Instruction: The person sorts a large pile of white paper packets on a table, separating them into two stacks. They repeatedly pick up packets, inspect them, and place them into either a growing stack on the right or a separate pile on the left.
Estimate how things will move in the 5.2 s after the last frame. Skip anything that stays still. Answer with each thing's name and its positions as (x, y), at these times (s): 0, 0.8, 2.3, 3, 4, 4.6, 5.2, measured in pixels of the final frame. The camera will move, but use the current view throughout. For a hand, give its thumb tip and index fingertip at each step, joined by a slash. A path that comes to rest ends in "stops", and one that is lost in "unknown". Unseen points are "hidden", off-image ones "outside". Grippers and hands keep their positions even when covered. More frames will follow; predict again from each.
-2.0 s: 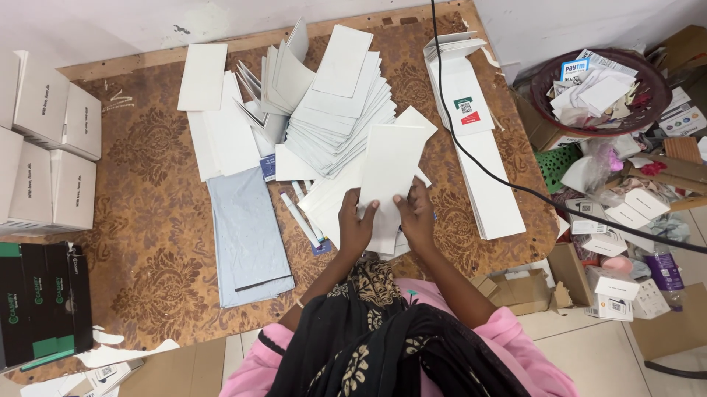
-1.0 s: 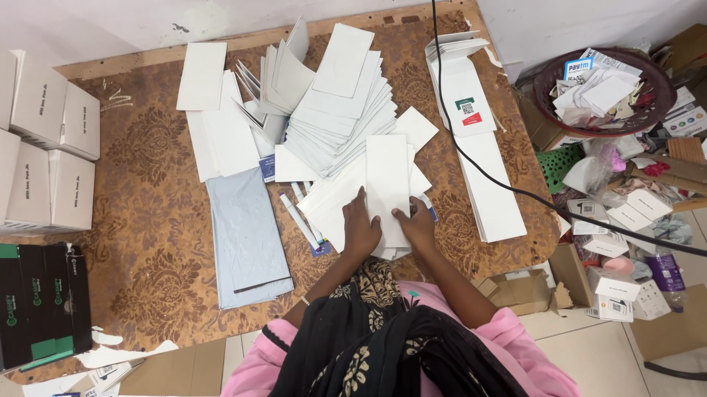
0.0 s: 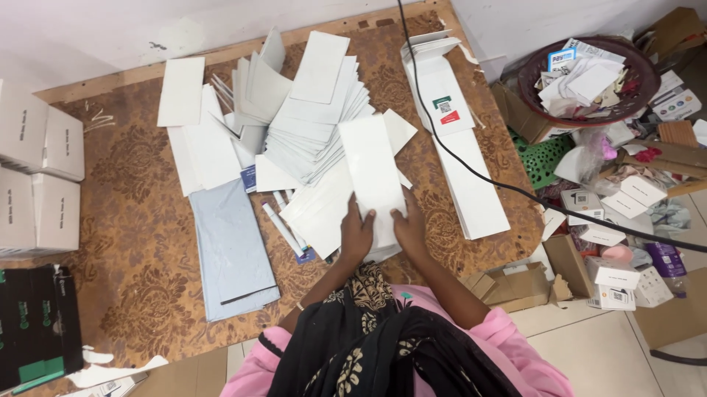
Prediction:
bunch of narrow white packets: (372, 180) (478, 184) (478, 186) (478, 186) (478, 186) hidden hidden
bunch of narrow white packets: hidden hidden (373, 192) (372, 217) (372, 191) (465, 183) (472, 183)
left hand: (371, 210)/(356, 189) (475, 229)/(459, 194) (376, 200)/(351, 176) (369, 211)/(356, 197) (365, 199)/(358, 183) (451, 208)/(445, 179) (472, 214)/(449, 184)
right hand: (393, 211)/(400, 188) (493, 201)/(509, 186) (406, 221)/(416, 207) (379, 237)/(392, 224) (373, 223)/(403, 189) (448, 211)/(488, 186) (460, 208)/(494, 179)

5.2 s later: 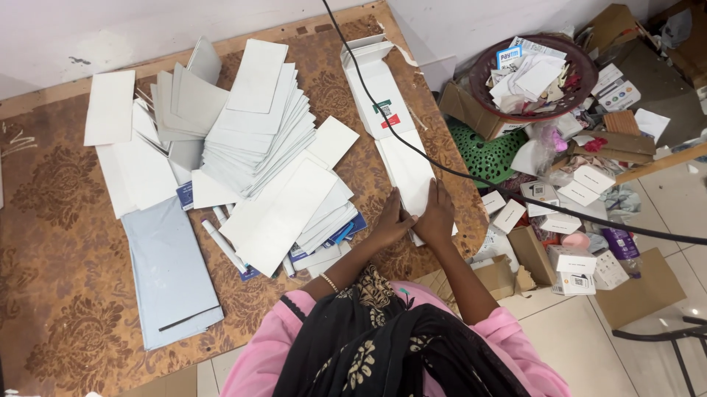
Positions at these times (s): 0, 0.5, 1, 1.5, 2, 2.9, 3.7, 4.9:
bunch of narrow white packets: hidden hidden (288, 205) (290, 213) (293, 219) (283, 184) (353, 195) (413, 183)
left hand: (418, 216)/(396, 187) (340, 193)/(336, 178) (311, 217)/(271, 187) (306, 224)/(265, 202) (306, 228)/(276, 210) (280, 214)/(277, 200) (361, 232)/(353, 217) (335, 190)/(302, 165)
right hand: (405, 211)/(435, 180) (404, 210)/(433, 178) (319, 234)/(327, 212) (312, 232)/(330, 206) (315, 233)/(332, 214) (305, 215)/(312, 199) (366, 215)/(389, 204) (389, 209)/(423, 183)

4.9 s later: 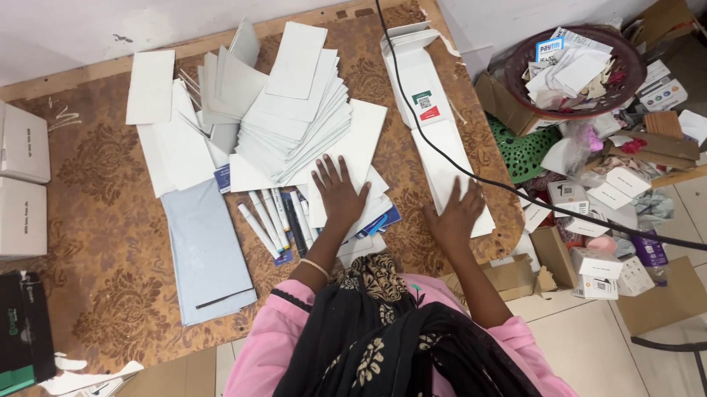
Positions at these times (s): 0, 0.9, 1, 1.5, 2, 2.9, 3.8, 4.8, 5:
bunch of narrow white packets: (348, 165) (344, 186) (344, 191) (353, 175) (337, 185) (352, 183) (347, 182) (445, 179) (446, 175)
left hand: (369, 182)/(337, 154) (342, 209)/(307, 190) (347, 211)/(323, 199) (345, 218)/(338, 208) (317, 211)/(312, 193) (224, 191)/(214, 181) (339, 198)/(329, 186) (433, 210)/(420, 178) (435, 205)/(422, 168)
right hand: (423, 204)/(461, 179) (345, 228)/(354, 202) (345, 228)/(358, 201) (365, 205)/(374, 188) (343, 200)/(342, 192) (370, 203)/(370, 190) (355, 196)/(362, 175) (450, 191)/(473, 172) (436, 206)/(479, 177)

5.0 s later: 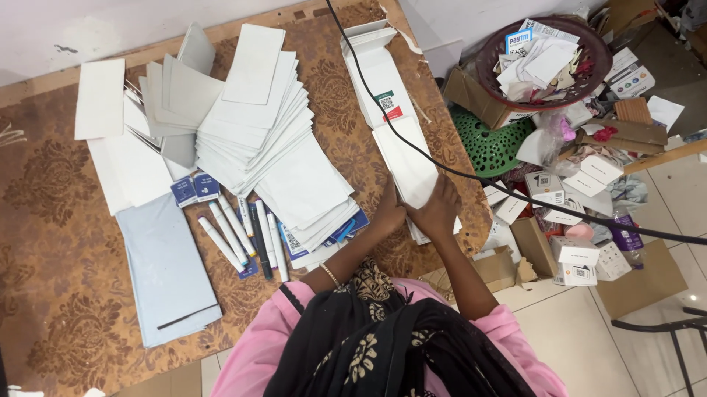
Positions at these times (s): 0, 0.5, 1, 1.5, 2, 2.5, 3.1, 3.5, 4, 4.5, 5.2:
large fanned pile of white packets: (254, 122) (254, 122) (254, 122) (254, 122) (254, 122) (254, 122) (254, 122) (254, 122) (254, 122) (254, 122) (244, 110)
bunch of wide white packets: (304, 182) (304, 182) (304, 182) (304, 182) (300, 186) (302, 187) (301, 183) (300, 181) (302, 182) (297, 182) (291, 196)
left hand: (404, 205)/(388, 168) (412, 205)/(387, 166) (389, 193)/(384, 169) (336, 215)/(326, 188) (289, 222)/(291, 208) (288, 236)/(272, 201) (264, 229)/(257, 189) (266, 228)/(258, 188) (268, 228)/(258, 189) (264, 214)/(243, 189) (237, 167)/(225, 159)
right hand: (404, 205)/(444, 175) (405, 213)/(445, 177) (405, 214)/(446, 176) (350, 216)/(361, 185) (307, 217)/(316, 194) (300, 221)/(330, 176) (329, 192)/(339, 181) (332, 195)/(335, 176) (333, 197)/(338, 176) (289, 199)/(290, 174) (281, 167)/(283, 135)

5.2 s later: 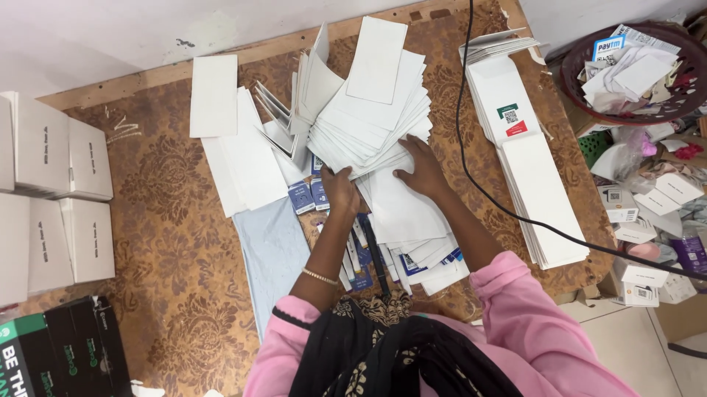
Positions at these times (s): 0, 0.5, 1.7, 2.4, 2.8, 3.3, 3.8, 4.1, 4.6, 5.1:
bunch of wide white packets: (402, 204) (405, 205) (386, 212) (368, 242) (334, 217) (334, 232) (347, 234) (353, 242) (340, 228) (348, 227)
left hand: (351, 170)/(332, 159) (340, 161)/(324, 154) (359, 233)/(364, 232) (368, 257)/(350, 246) (327, 237)/(311, 229) (331, 251)/(320, 235) (325, 239)/(322, 234) (337, 251)/(323, 236) (321, 248)/(303, 233) (330, 246)/(314, 231)
right hand: (395, 173)/(401, 140) (372, 235)/(407, 186) (398, 260)/(400, 246) (400, 249)/(428, 205) (395, 258)/(414, 211) (413, 234)/(407, 224) (405, 240)/(398, 229) (378, 262)/(375, 247) (406, 237)/(405, 220) (444, 207)/(445, 212)

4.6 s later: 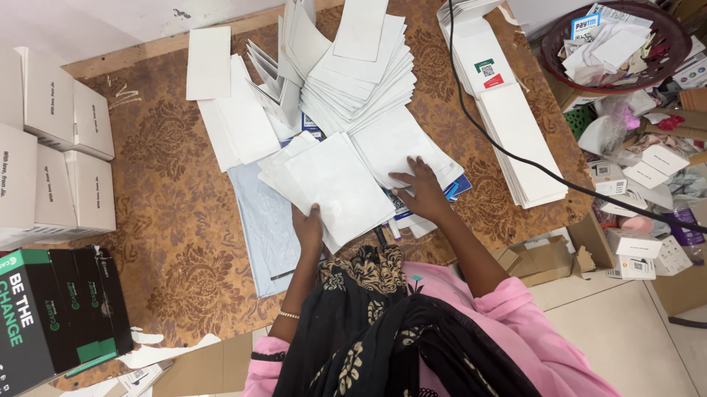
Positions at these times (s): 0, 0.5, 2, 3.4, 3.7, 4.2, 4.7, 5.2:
bunch of wide white packets: (334, 190) (341, 189) (322, 187) (319, 185) (322, 185) (339, 183) (356, 179) (363, 179)
left hand: (315, 205)/(298, 193) (324, 204)/(308, 192) (310, 207)/(292, 193) (307, 205)/(288, 193) (312, 205)/(294, 192) (330, 201)/(319, 194) (352, 194)/(335, 178) (354, 205)/(346, 194)
right hand: (395, 191)/(393, 175) (429, 159)/(430, 165) (399, 186)/(402, 183) (405, 166)/(402, 160) (400, 172)/(401, 176) (348, 229)/(345, 216) (382, 179)/(392, 159) (381, 200)/(394, 176)

